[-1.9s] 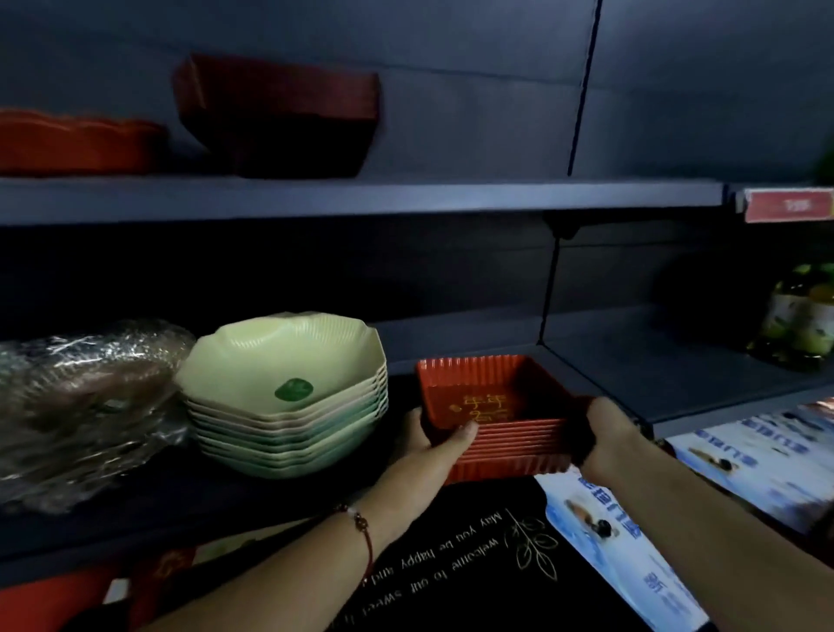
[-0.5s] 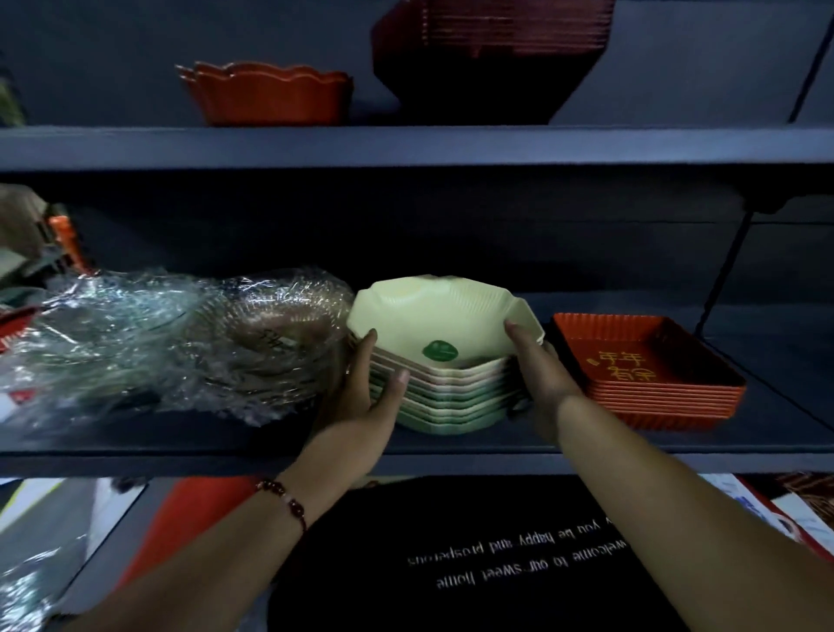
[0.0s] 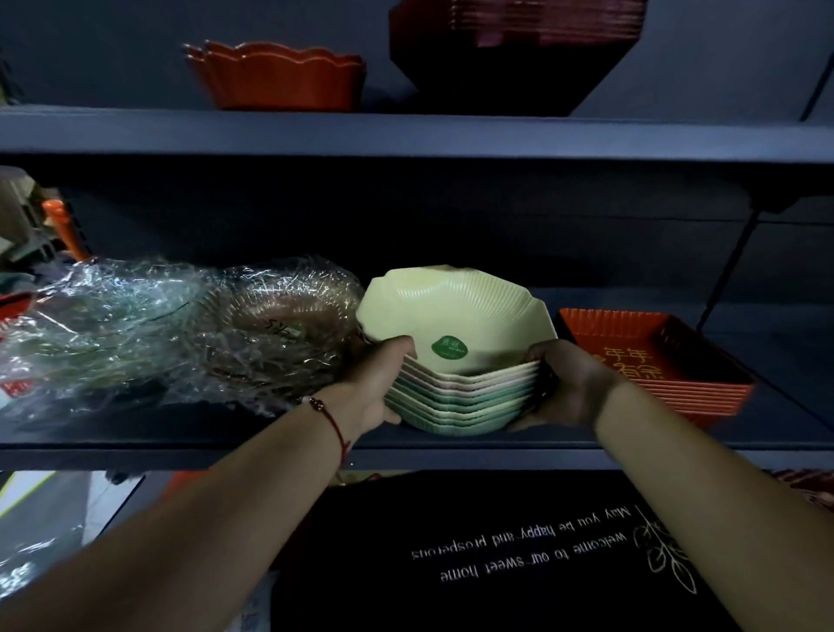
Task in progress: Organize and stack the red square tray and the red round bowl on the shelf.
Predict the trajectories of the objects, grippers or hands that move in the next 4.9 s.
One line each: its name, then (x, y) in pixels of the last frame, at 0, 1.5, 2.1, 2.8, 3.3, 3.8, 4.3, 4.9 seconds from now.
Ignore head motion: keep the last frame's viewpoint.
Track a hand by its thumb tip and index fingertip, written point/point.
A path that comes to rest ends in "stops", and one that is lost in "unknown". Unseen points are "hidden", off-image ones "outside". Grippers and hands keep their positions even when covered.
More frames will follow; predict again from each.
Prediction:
stack of pastel octagonal bowls: (456, 349) outside outside (69, 34) (63, 29) stops
red round scalloped bowls: (276, 77) (276, 77) (276, 77) (276, 77) (257, 70) (215, 67) (238, 94) (452, 409)

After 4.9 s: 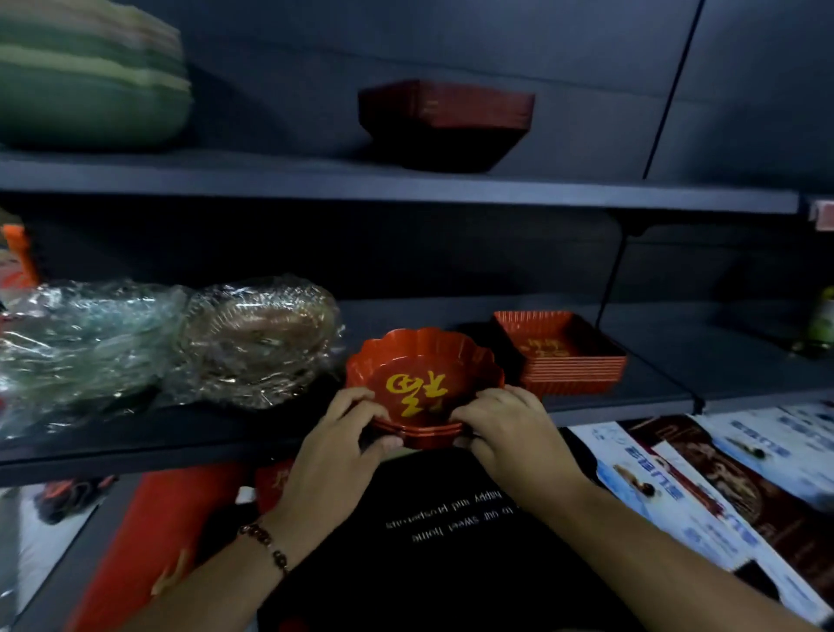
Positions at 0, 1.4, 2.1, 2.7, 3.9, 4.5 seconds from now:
red round scalloped bowls: (424, 384) (444, 357) stops
plastic-wrapped brown bowls: (258, 339) (258, 339) (268, 345) (276, 355) (208, 156) (241, 39)
left hand: (400, 434)/(395, 420) (323, 391)/(307, 341) (180, 343)/(170, 371) (226, 374)/(224, 373) outside (185, 15)/outside
right hand: (464, 444)/(450, 422) (356, 395)/(376, 359) (293, 355)/(288, 365) (304, 380)/(292, 380) (315, 132)/(283, 165) outside/(308, 15)

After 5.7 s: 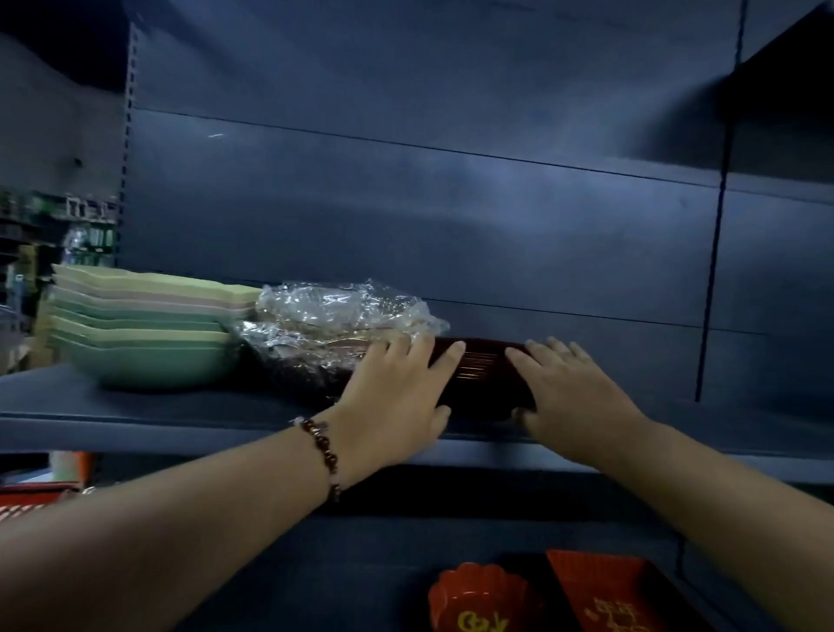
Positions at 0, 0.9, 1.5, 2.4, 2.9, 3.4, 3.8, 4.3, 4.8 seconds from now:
stack of dark red faceted bowls: (480, 375) (527, 392) (602, 458) outside outside (327, 625) (328, 593) (344, 582) (344, 582)
left hand: (454, 403)/(460, 331) (479, 338)/(446, 337) (502, 402)/(508, 394) outside outside outside/(257, 630) outside/(262, 599) outside/(135, 611) outside/(43, 600)
right hand: (510, 401)/(507, 335) (565, 366)/(567, 372) (660, 425)/(661, 427) outside outside outside outside/(349, 614) outside/(218, 609) (139, 573)/(133, 590)

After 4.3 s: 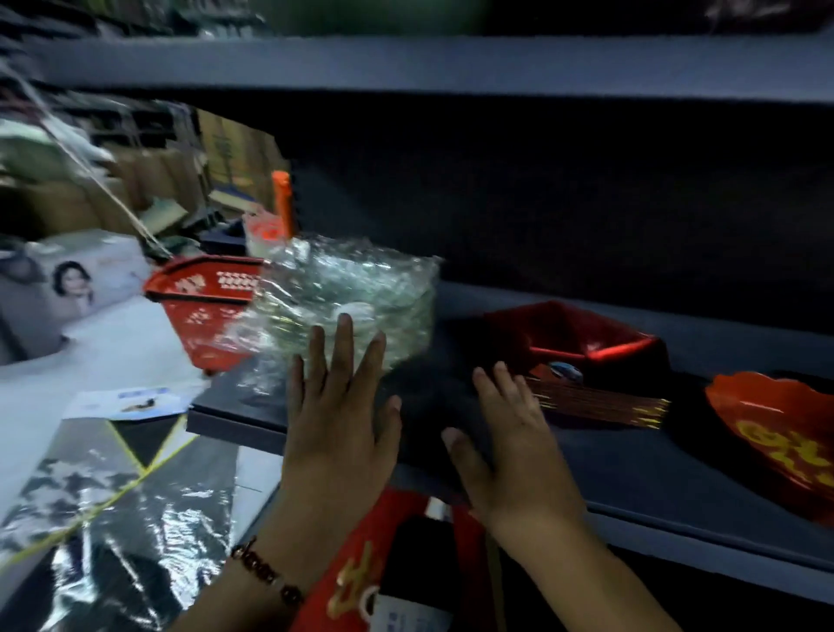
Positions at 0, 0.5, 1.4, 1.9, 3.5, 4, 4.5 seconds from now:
stack of pastel octagonal bowls: (371, 16) (371, 16) (371, 16) (371, 16) (371, 16) (371, 16) outside
plastic-wrapped brown bowls: (743, 13) (743, 13) (743, 13) (743, 13) outside outside outside
plastic-wrapped green glass bowls: (345, 306) (319, 309) (411, 495) hidden outside outside outside
left hand: (393, 397)/(380, 337) (313, 359)/(286, 313) (273, 436)/(327, 447) unknown
right hand: (446, 419)/(475, 351) (362, 310)/(358, 325) (540, 521)/(541, 518) unknown

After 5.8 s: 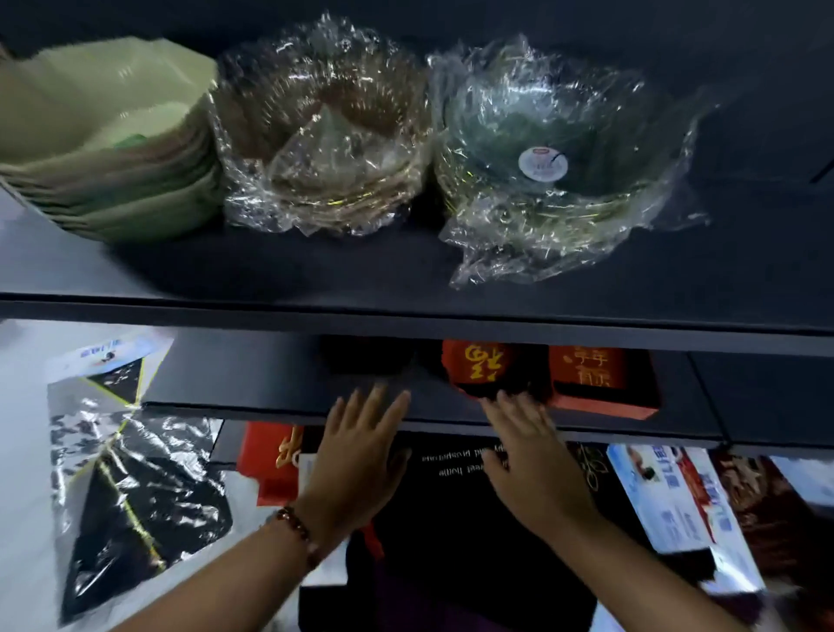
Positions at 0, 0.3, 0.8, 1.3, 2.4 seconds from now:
stack of red square trays: (599, 378) (599, 378) (599, 378) (599, 378) (563, 377)
red round scalloped bowls: (489, 365) (489, 365) (456, 376) (434, 334) (451, 358)
stack of dark red faceted bowls: (365, 354) (365, 354) (354, 371) (335, 354) (376, 364)
left hand: (407, 449)/(406, 391) (388, 411)/(400, 371) (359, 389)/(367, 367) (349, 372)/(353, 347) (539, 401)/(547, 380)
right hand: (486, 435)/(491, 382) (461, 422)/(471, 381) (456, 418)/(449, 403) (435, 365)/(429, 344) (562, 428)/(590, 394)

